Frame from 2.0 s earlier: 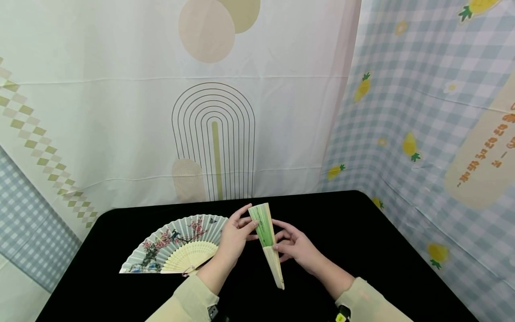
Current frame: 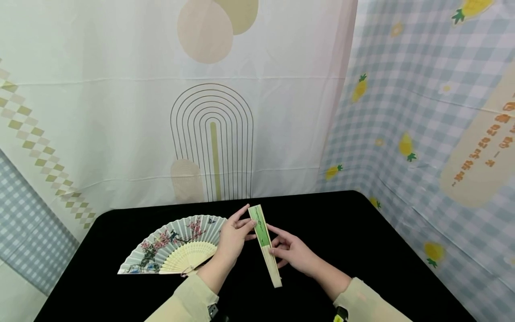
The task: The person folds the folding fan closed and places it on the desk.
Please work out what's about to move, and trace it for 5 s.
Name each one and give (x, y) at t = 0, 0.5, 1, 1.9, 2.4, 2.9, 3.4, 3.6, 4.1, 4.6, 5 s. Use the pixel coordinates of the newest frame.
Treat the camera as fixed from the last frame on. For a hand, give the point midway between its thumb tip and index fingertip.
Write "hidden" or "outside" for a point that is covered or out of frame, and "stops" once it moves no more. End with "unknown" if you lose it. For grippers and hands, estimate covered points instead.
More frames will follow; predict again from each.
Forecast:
green patterned folding fan: (266, 245) (264, 241) (267, 242) (274, 241) (281, 242) (286, 245) (287, 248) stops
left hand: (254, 212) (252, 209) (255, 209) (262, 211) (269, 215) (273, 221) (274, 226) stops
right hand: (269, 236) (271, 241) (273, 243) (280, 241) (286, 241) (290, 244) (291, 245) stops

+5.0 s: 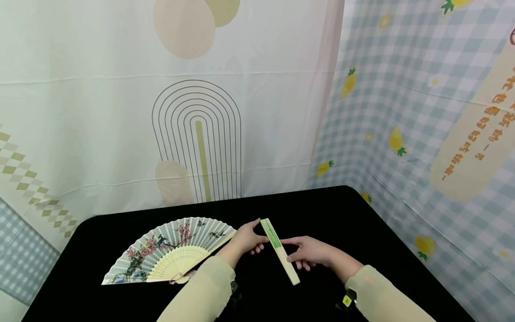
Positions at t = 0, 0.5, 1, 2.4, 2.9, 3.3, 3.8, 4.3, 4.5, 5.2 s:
green patterned folding fan: (280, 250) (279, 250) (279, 250) (275, 260) stops
left hand: (267, 228) (266, 228) (266, 227) (254, 232) (243, 235) (227, 238) (207, 243) (198, 244) (193, 244) (169, 247)
right hand: (284, 249) (284, 249) (284, 249) (286, 237) (276, 233) (263, 234) (250, 237) (242, 237) (240, 237) unknown

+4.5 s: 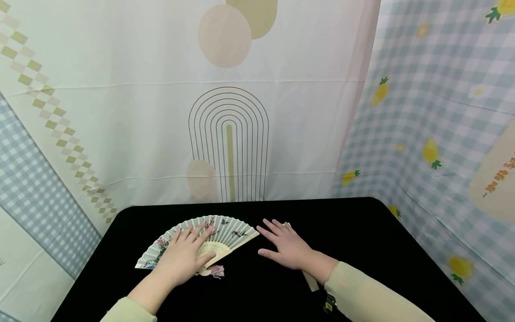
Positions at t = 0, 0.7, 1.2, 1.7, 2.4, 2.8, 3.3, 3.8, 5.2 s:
left hand: (216, 239) (194, 240) (176, 243) (159, 247) (152, 255) stops

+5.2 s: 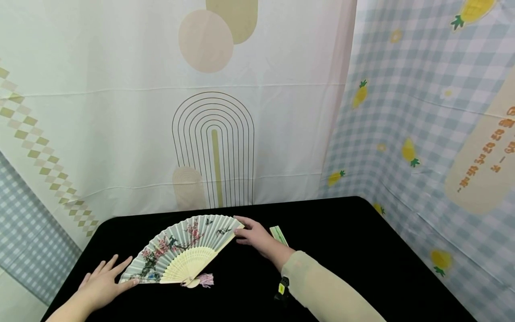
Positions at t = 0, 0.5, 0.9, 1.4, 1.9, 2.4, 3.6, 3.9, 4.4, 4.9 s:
floral folding fan with pink tassel: (183, 250) (183, 249) (184, 249) (183, 249) (184, 249) (184, 248) (190, 241) (194, 237) (202, 233) (212, 231)
right hand: (236, 223) (237, 223) (238, 223) (238, 223) (239, 223) (240, 223) (247, 217) (252, 215) (261, 212) (270, 210)

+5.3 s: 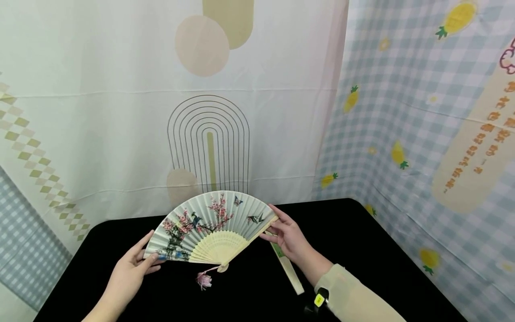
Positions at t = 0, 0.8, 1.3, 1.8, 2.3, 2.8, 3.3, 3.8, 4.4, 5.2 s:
floral folding fan with pink tassel: (214, 232) (218, 233) (219, 233) (220, 234) (221, 234) (221, 234) (219, 236) (221, 235) (223, 231) (226, 234)
left hand: (157, 240) (163, 237) (165, 234) (168, 232) (170, 230) (171, 228) (170, 227) (171, 226) (171, 226) (175, 225)

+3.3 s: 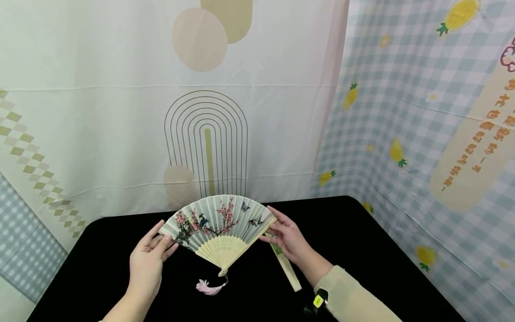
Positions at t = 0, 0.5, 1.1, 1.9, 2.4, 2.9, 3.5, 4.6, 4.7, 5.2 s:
floral folding fan with pink tassel: (218, 235) (221, 234) (223, 230) (225, 233) (226, 235) (226, 239) (226, 241) (227, 245) stops
left hand: (169, 226) (170, 225) (170, 225) (174, 224) (175, 223) (182, 221) (185, 221) (193, 220) stops
right hand: (271, 214) (271, 211) (274, 208) (272, 209) (270, 209) (268, 210) (265, 211) (261, 212) stops

